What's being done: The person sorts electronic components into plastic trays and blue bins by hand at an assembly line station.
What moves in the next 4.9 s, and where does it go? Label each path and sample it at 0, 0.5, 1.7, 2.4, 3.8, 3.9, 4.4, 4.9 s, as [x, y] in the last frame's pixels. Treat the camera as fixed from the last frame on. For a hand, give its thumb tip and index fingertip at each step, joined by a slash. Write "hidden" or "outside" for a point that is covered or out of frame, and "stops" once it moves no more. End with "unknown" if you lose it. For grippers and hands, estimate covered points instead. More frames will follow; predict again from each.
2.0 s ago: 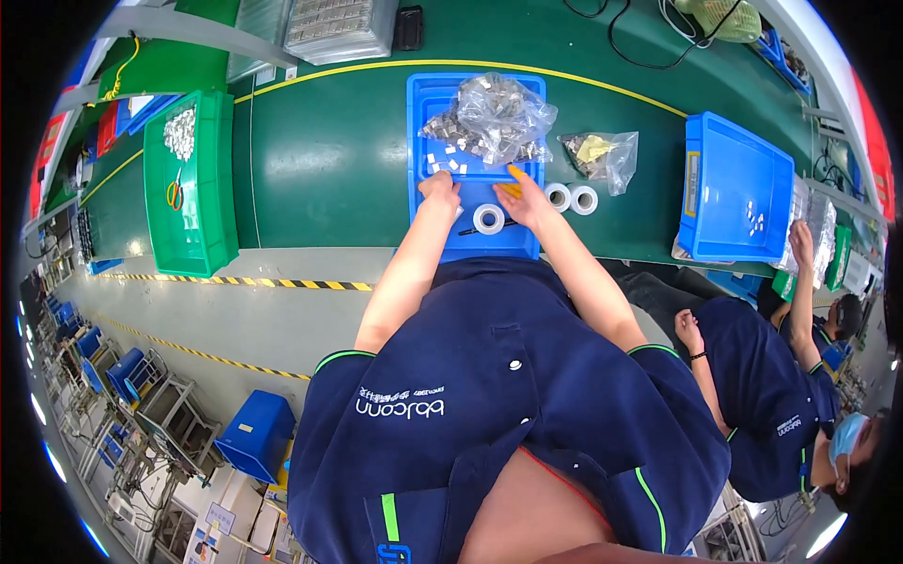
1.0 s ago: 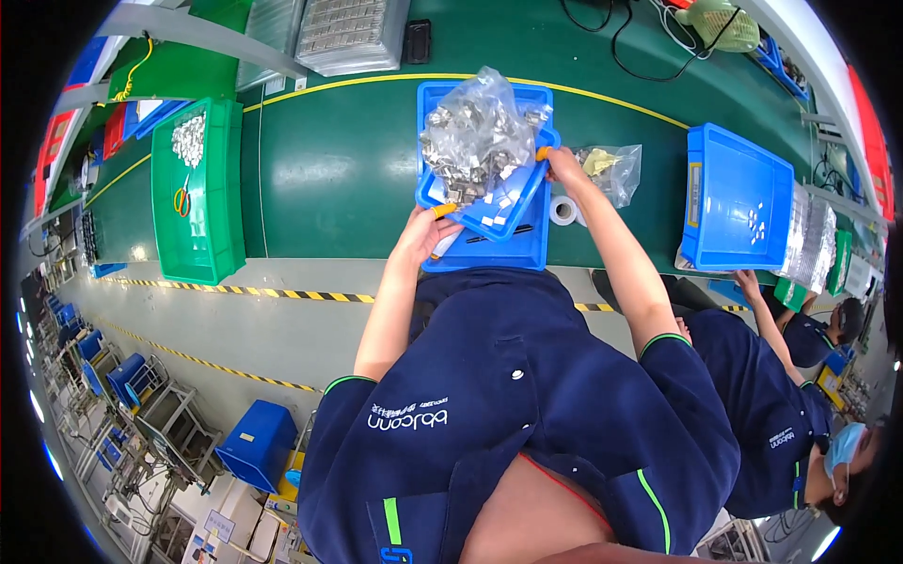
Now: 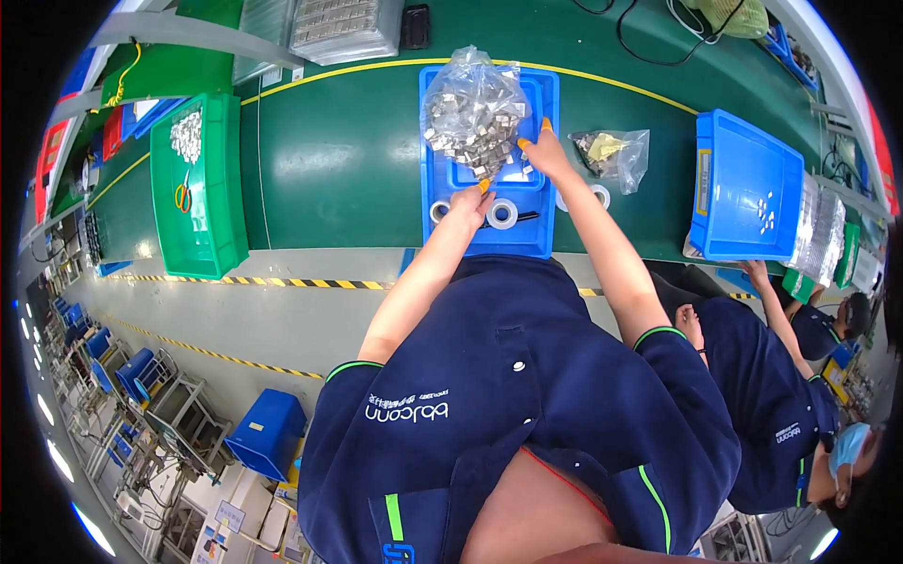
roll of clear film: [563, 199] [563, 199] [563, 199] [565, 198] [531, 204] [531, 205] [531, 188] [522, 201]
roll of clear film: [598, 197] [598, 197] [598, 197] [590, 202] [528, 236] [524, 235] [522, 209] [509, 222]
left hand: [479, 187]/[482, 181] [491, 187]/[503, 187] [410, 222]/[398, 219] [435, 228]/[432, 224] [488, 212]/[486, 183] [479, 222]/[479, 204] [519, 240]/[509, 229] [526, 254]/[515, 236]
right hand: [520, 140]/[541, 124] [509, 195]/[510, 185] [472, 229]/[470, 224] [568, 199]/[568, 190] [542, 219]/[539, 186] [538, 220]/[541, 185] [536, 195]/[541, 163] [526, 211]/[531, 193]

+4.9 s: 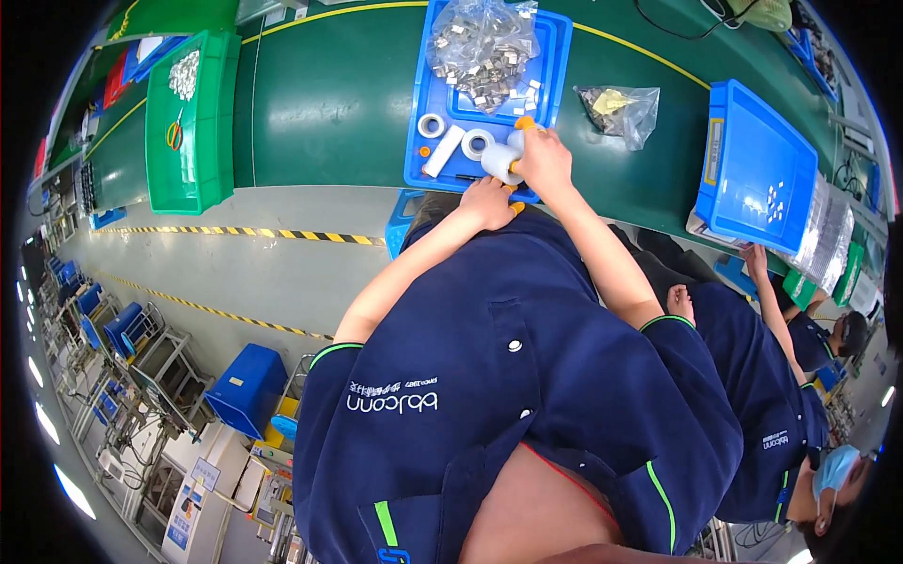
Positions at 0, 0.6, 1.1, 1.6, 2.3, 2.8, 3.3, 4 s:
small plastic bag of parts with yellow label: [618, 110] [618, 110] [613, 105] [586, 103] [448, 163] [447, 156] [464, 159] [465, 149]
left hand: [519, 206]/[509, 188] [500, 204]/[489, 190] [514, 182]/[482, 172] [475, 179]/[467, 171] [439, 186]/[427, 166] [429, 177]/[421, 168] [452, 171]/[450, 158] [430, 160]/[422, 163]
right hand: [522, 159]/[529, 140] [515, 158]/[512, 139] [610, 107]/[659, 88] [598, 108]/[613, 100] [466, 164]/[463, 160] [460, 174]/[458, 168] [480, 170]/[472, 155] [483, 180]/[480, 166]

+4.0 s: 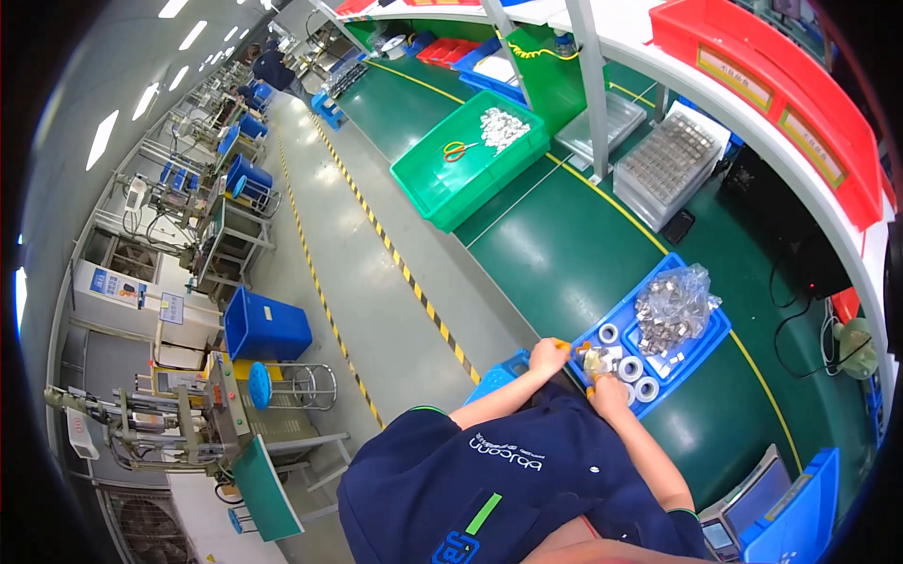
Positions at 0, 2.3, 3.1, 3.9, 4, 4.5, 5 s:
left hand: [572, 351]/[565, 348] [557, 329]/[570, 351] [547, 362]/[555, 371] [537, 364]/[569, 365] [535, 362]/[570, 361] [535, 361]/[573, 367] [532, 395]/[566, 404]
right hand: [591, 392]/[597, 383] [541, 363]/[549, 351] [551, 363]/[558, 353] [556, 360]/[565, 346] [557, 360]/[567, 346] [565, 364]/[572, 356] [563, 396]/[569, 391]

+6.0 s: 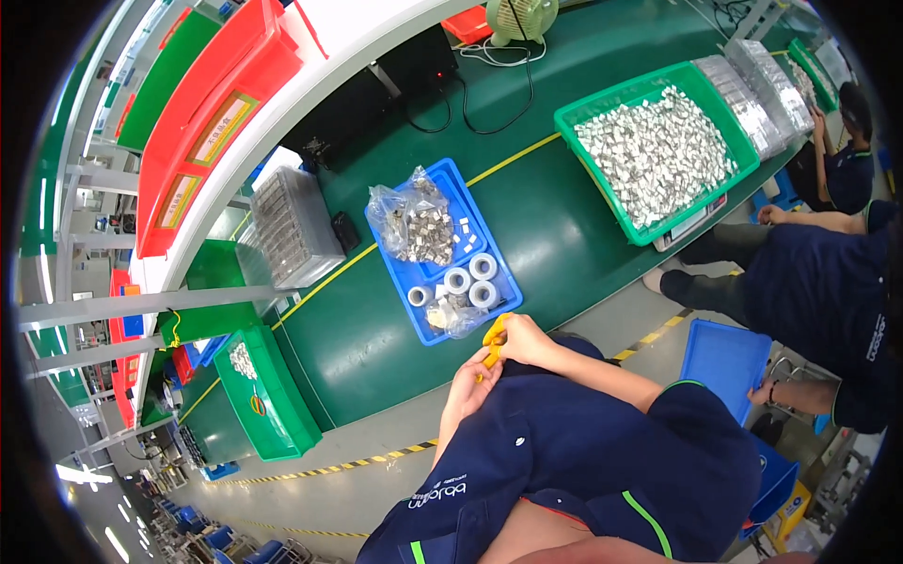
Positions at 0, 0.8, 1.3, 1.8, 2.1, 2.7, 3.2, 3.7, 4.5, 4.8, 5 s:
left hand: [488, 372]/[493, 341] [496, 361]/[508, 334] [499, 381]/[505, 336] [474, 400]/[486, 359] [444, 416]/[453, 376] [417, 425]/[412, 394] [377, 391]/[387, 385] [404, 399]/[414, 391] [461, 428]/[468, 425] [472, 425]/[476, 426] [477, 419]/[480, 414]
right hand: [495, 347]/[489, 337] [487, 355]/[476, 341] [498, 369]/[486, 362] [483, 384]/[471, 374] [467, 390]/[462, 384] [428, 385]/[424, 378] [387, 416]/[369, 407] [409, 403]/[387, 375] [459, 436]/[455, 427] [459, 426]/[461, 422] [465, 421]/[461, 415]

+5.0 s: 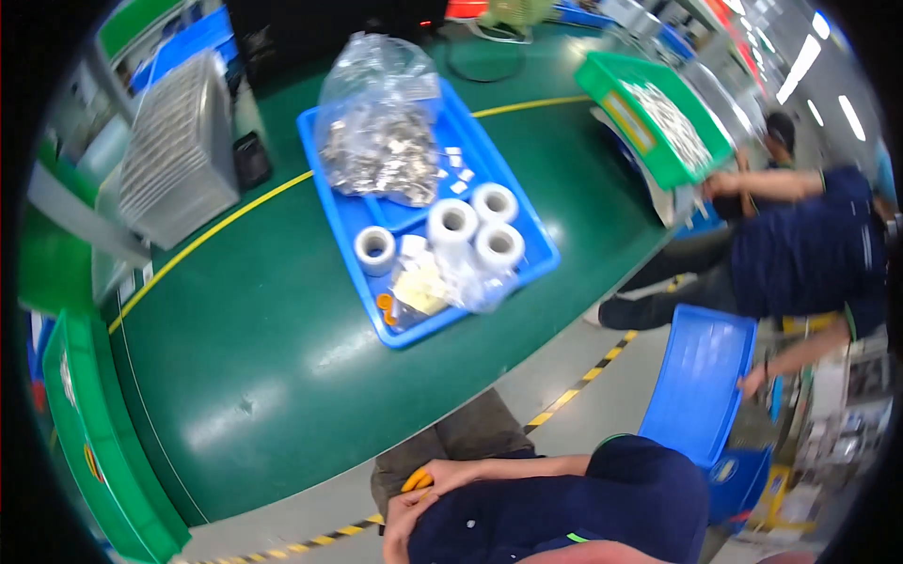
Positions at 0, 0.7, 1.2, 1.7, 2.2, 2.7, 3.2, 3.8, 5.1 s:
left hand: [436, 497]/[437, 489] [429, 494]/[433, 490] [406, 498]/[422, 494] [363, 500]/[366, 499] [365, 498]/[371, 492] [361, 533]/[359, 521] [386, 531]/[380, 528] [395, 530]/[385, 519] [378, 509]/[393, 509]
right hand: [419, 502]/[406, 494] [438, 505]/[412, 490] [444, 486]/[431, 480] [396, 525]/[380, 516] [398, 523]/[381, 513] [406, 549]/[396, 543] [406, 541]/[393, 535] [403, 547]/[399, 539] [383, 530]/[377, 529]

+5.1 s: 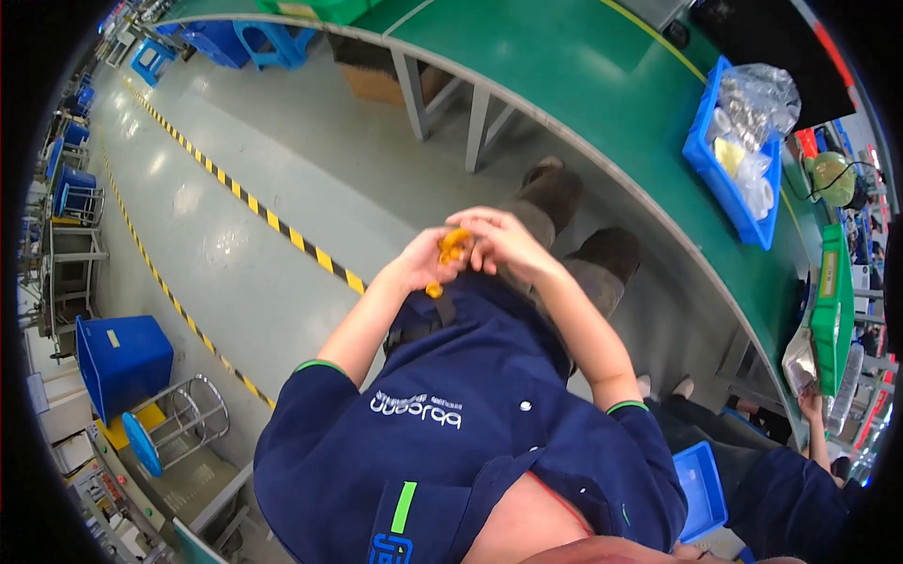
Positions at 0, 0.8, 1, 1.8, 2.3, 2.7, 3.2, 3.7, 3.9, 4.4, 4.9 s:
left hand: [454, 228]/[466, 242] [430, 217]/[446, 215] [428, 205]/[446, 215] [480, 258]/[483, 253] [472, 259]/[474, 247] [450, 235]/[454, 231] [439, 231]/[450, 225] [408, 192]/[419, 209] [344, 180]/[347, 197] [373, 150]/[382, 145] [365, 97]/[374, 92]
right hand: [469, 220]/[454, 221] [436, 249]/[435, 239] [436, 247]/[434, 221] [499, 225]/[456, 216] [491, 213]/[441, 225] [482, 192]/[438, 203] [452, 182]/[426, 198] [453, 178]/[440, 185] [504, 182]/[499, 177] [485, 193]/[485, 190] [502, 200]/[499, 198]

